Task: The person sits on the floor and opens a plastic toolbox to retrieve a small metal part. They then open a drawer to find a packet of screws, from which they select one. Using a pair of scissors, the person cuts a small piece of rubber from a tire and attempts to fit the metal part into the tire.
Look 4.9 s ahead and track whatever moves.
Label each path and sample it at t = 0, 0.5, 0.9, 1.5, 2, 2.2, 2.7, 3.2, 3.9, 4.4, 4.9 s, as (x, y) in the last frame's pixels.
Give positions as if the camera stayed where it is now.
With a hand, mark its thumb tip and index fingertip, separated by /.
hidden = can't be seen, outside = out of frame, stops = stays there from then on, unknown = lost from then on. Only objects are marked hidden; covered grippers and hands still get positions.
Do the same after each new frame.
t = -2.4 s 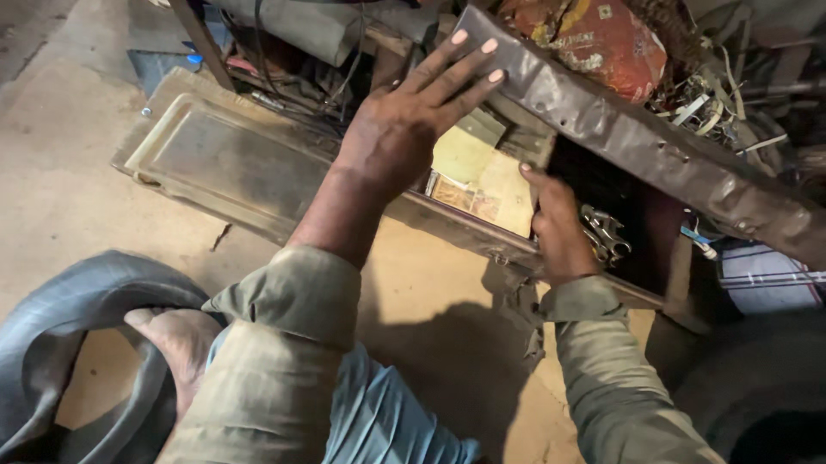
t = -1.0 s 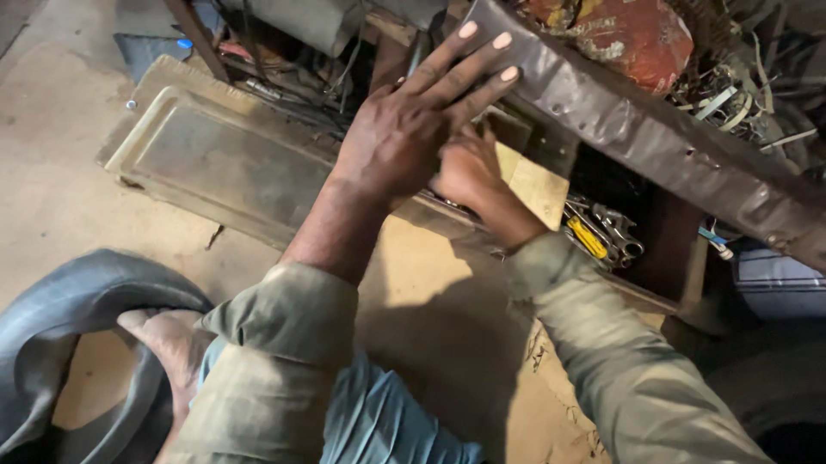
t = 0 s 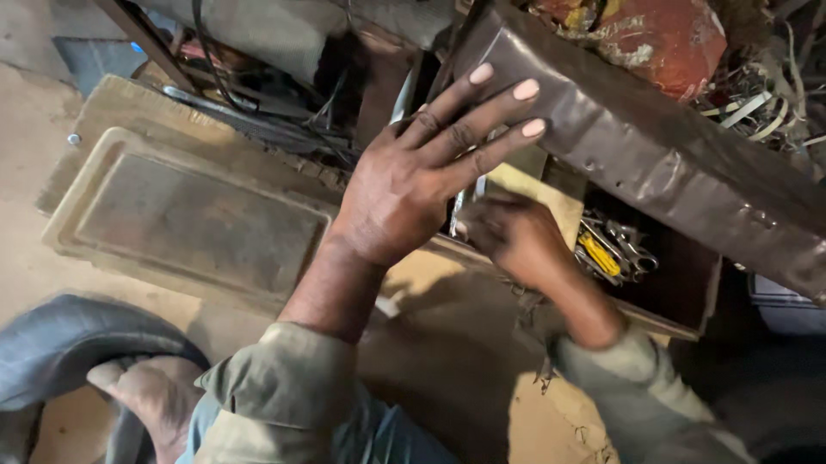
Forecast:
brown metal trunk lid: (652, 152) (652, 143) (652, 149) (659, 158) (693, 178) (714, 194) (568, 250) stops
blue printed plastic packet: hidden hidden hidden (459, 209) (490, 188) (482, 284) (424, 359) outside outside outside outside
left hand: (463, 162)/(539, 123) (473, 153)/(537, 110) (475, 165)/(530, 118) (455, 166)/(523, 130) (427, 195)/(514, 151) (428, 231)/(517, 185) (357, 346)/(394, 326) outside/(222, 450) outside outside outside
right hand: (466, 230)/(461, 217) (407, 186)/(390, 143) (420, 198)/(402, 158) (450, 191)/(437, 136) (522, 211)/(507, 187) (518, 308)/(495, 262) (440, 370)/(434, 344) outside/(237, 429) outside outside outside

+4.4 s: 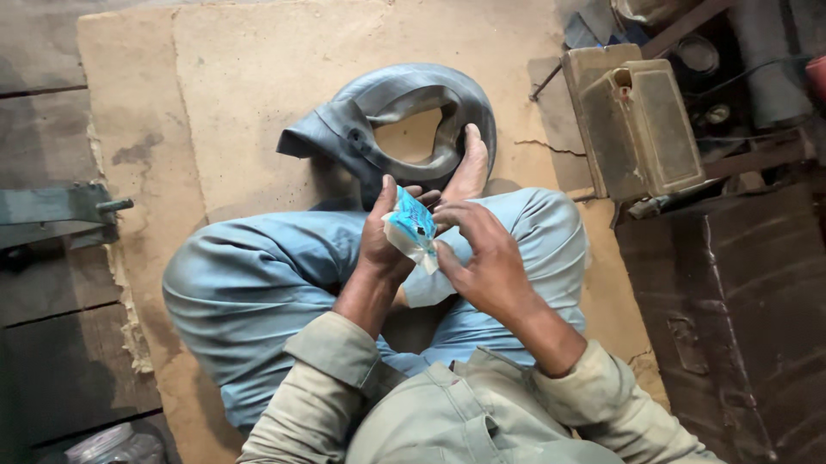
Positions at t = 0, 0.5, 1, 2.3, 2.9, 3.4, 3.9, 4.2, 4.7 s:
blue printed plastic packet: (412, 228) (437, 212) (436, 219) (418, 224) (412, 218) (411, 217) stops
left hand: (380, 181)/(417, 189) (401, 187)/(436, 198) (404, 191)/(433, 222) (403, 188)/(406, 190) (392, 210)/(418, 198) (396, 201)/(420, 192) (393, 201)/(419, 192) (390, 202)/(420, 194) (384, 202)/(425, 196)
right hand: (432, 248)/(433, 215) (466, 202)/(459, 187) (464, 213)/(464, 197) (467, 214)/(435, 224) (474, 214)/(440, 220) (473, 222)/(438, 216) (455, 248)/(447, 212) (456, 251)/(451, 206) (456, 240)/(444, 226)

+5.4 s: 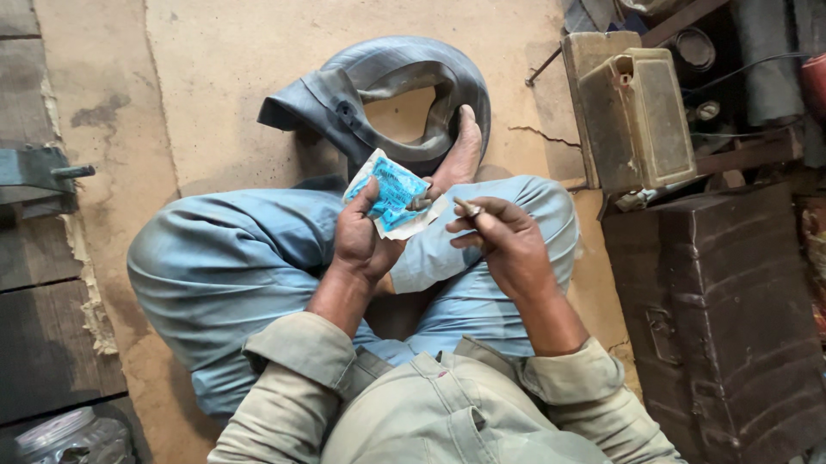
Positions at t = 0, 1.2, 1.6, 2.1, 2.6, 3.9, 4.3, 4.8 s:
blue printed plastic packet: (390, 195) (402, 199) (400, 199) (403, 201) (391, 198) (456, 209) (458, 207) (401, 181)
bunch of small brass valve parts: (466, 208) (437, 222) (445, 215) (434, 223) (483, 229) hidden (436, 255) (459, 253)
left hand: (368, 177)/(412, 174) (384, 181)/(420, 177) (380, 180)/(421, 174) (382, 179)/(420, 177) (372, 177)/(411, 173) (462, 201)/(475, 189) (462, 194)/(474, 190) (374, 155)/(422, 155)
right hand: (484, 218)/(468, 204) (438, 229)/(444, 221) (456, 224)/(461, 222) (450, 222)/(450, 213) (498, 231)/(479, 187) (462, 211)/(438, 209) (459, 214)/(435, 216) (485, 212)/(450, 214)

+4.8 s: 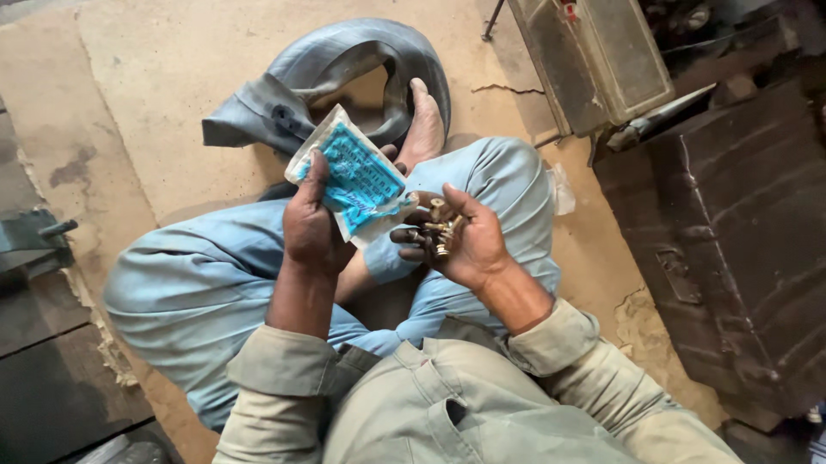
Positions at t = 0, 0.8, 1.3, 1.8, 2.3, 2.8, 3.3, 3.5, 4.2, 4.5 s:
blue printed plastic packet: (348, 174) (343, 190) (357, 199) (428, 173) (583, 206) (564, 193) (562, 192) (562, 194) (547, 206) (562, 210)
bunch of small brass valve parts: (438, 232) (599, 228) (572, 235) (577, 228) (577, 228) (577, 228) (577, 228) (577, 228) (595, 247) (610, 248)
left hand: (312, 154)/(366, 142) (313, 167)/(346, 152) (335, 171)/(367, 166) (412, 139)/(434, 134) (589, 206)/(581, 193) (567, 194)/(564, 177) (564, 193)/(562, 175) (565, 195)/(562, 177) (547, 203)/(548, 193) (559, 202)/(565, 186)
right hand: (450, 186)/(413, 196) (645, 203)/(606, 190) (580, 230)/(585, 218) (611, 262)/(608, 256) (598, 260)/(604, 251) (608, 255)/(616, 244) (602, 250)/(610, 247) (604, 244)/(606, 245) (622, 255)/(617, 250) (626, 247)/(622, 241)

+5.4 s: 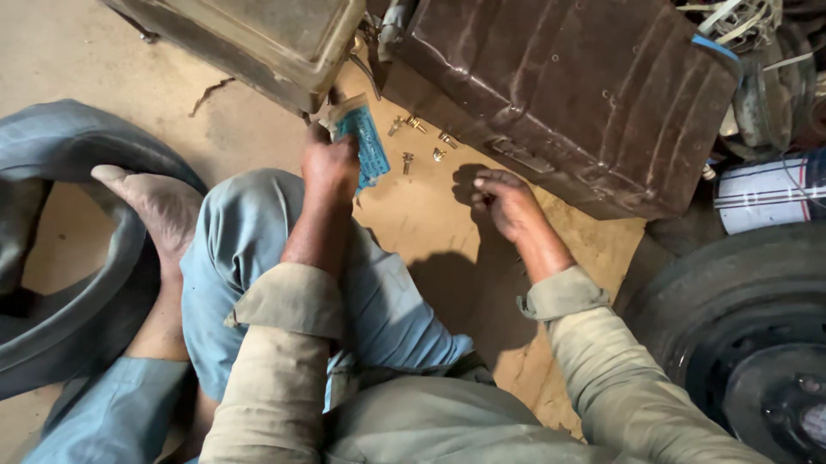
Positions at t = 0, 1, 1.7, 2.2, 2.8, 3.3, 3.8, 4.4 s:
blue printed plastic packet: (357, 142) (362, 141) (363, 139) (369, 136) (364, 135) (362, 134) (363, 133) (375, 139)
bunch of small brass valve parts: (421, 139) (421, 139) (433, 150) (408, 173) (419, 127) (420, 163) (418, 129) (450, 172)
left hand: (347, 138)/(337, 123) (350, 142)/(345, 120) (349, 119)/(344, 114) (347, 115)/(346, 118) (353, 133)/(336, 116) (346, 129)/(334, 113) (347, 129)/(330, 115) (355, 117)/(354, 126)
right hand: (481, 180)/(478, 173) (457, 165)/(461, 152) (451, 145)/(445, 143) (430, 169)/(420, 165) (420, 157)/(417, 155) (430, 162)/(426, 156) (420, 137)/(419, 125) (444, 153)/(441, 154)

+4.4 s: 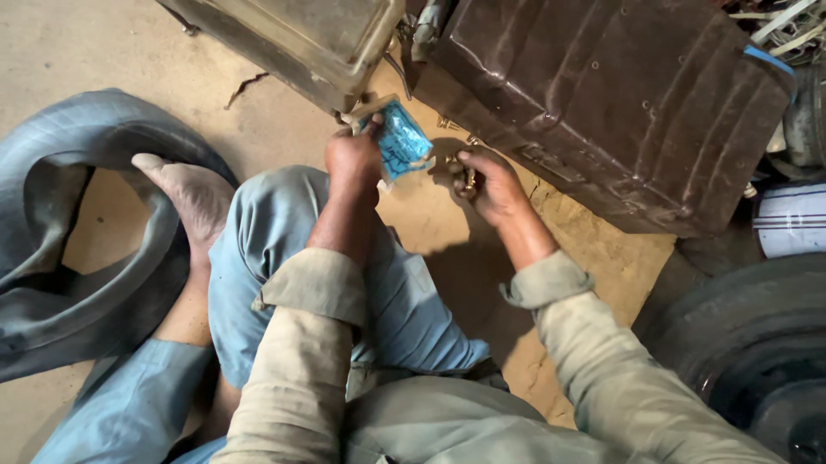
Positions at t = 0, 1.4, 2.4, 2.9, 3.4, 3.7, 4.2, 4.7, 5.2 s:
blue printed plastic packet: (395, 139) (403, 145) (399, 140) (404, 144) (407, 144) (407, 145) (403, 146) (404, 154) (399, 140)
bunch of small brass valve parts: (467, 174) (443, 154) (427, 146) (444, 149) (449, 142) (443, 145) (412, 149) hidden hidden
left hand: (376, 117)/(374, 126) (388, 121)/(397, 134) (378, 121)/(388, 142) (382, 123)/(392, 147) (381, 123)/(391, 144) (378, 121)/(389, 146) (384, 123)/(395, 140) (394, 122)/(401, 149) (405, 151)/(396, 146)
right hand: (463, 154)/(459, 156) (421, 153)/(423, 142) (408, 156)/(412, 130) (414, 147)/(416, 134) (458, 130)/(456, 114) (449, 138)/(452, 129) (413, 153)/(413, 143) (421, 156)/(420, 136) (416, 155)/(417, 163)

